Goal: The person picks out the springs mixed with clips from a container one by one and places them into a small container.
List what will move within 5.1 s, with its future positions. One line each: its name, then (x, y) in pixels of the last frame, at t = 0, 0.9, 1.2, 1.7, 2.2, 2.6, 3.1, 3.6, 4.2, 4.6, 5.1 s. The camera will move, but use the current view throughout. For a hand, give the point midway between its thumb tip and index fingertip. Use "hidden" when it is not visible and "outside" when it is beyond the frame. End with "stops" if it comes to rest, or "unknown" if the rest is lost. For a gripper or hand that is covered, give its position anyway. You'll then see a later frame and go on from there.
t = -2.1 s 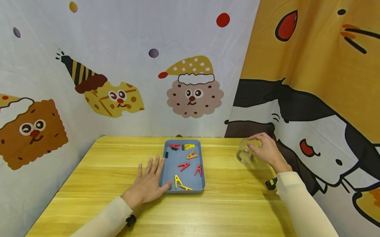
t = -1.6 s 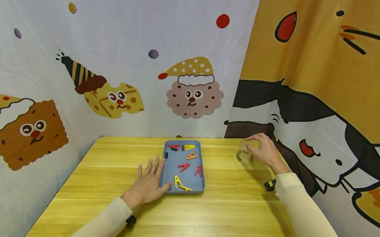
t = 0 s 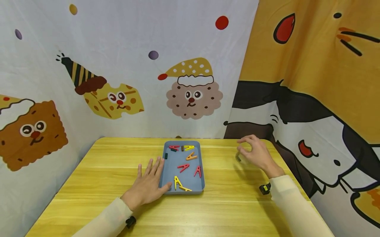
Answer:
right hand: (240, 146) (233, 147) (230, 148) (225, 148) (218, 149) (212, 149) (204, 150) (197, 149) (189, 149) (183, 150) (175, 150)

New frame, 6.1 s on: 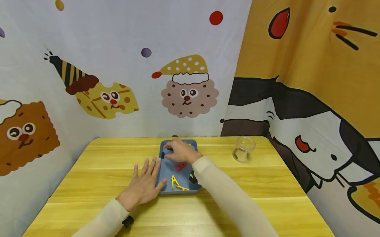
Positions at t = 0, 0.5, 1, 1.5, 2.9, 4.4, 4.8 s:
dark green spring: (163, 155) (163, 155) (162, 156) (163, 156) (167, 154) (182, 153) (192, 152)
right hand: (165, 153) (163, 156) (164, 158) (163, 158) (166, 156) (183, 156) (193, 154)

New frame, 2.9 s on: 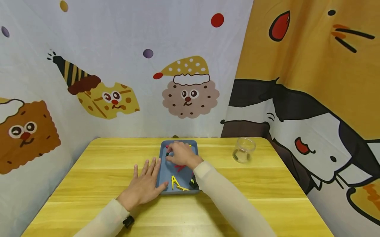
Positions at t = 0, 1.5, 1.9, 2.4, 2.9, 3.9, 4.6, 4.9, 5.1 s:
dark green spring: (167, 154) (183, 153) (192, 152) (206, 149) (216, 146) (234, 141) (241, 139) stops
right hand: (167, 156) (183, 156) (193, 155) (207, 150) (217, 148) (235, 143) (243, 141) stops

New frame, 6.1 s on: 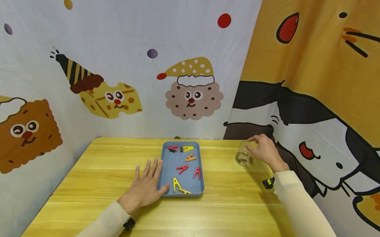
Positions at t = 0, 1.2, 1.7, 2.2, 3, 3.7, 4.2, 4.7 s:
right hand: (249, 145) (239, 141) (228, 144) (216, 148) (206, 150) (197, 149) (194, 147) (188, 149)

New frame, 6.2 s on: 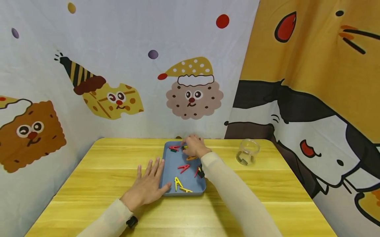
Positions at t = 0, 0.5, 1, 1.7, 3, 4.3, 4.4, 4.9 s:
brown spring: (183, 148) (184, 149) (184, 149) (185, 150) (186, 151) (199, 152) (203, 151) (221, 146)
right hand: (182, 150) (184, 153) (185, 153) (186, 154) (186, 154) (200, 155) (203, 154) (222, 147)

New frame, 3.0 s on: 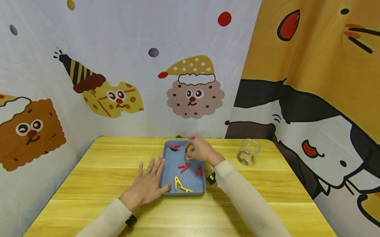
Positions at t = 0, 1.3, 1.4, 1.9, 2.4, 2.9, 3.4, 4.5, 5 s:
brown spring: (186, 150) (200, 152) (203, 151) (221, 145) (231, 141) (240, 141) (244, 140) (246, 143) hidden
right hand: (186, 153) (200, 154) (204, 153) (222, 147) (233, 144) (240, 142) (246, 142) (249, 146) (249, 145)

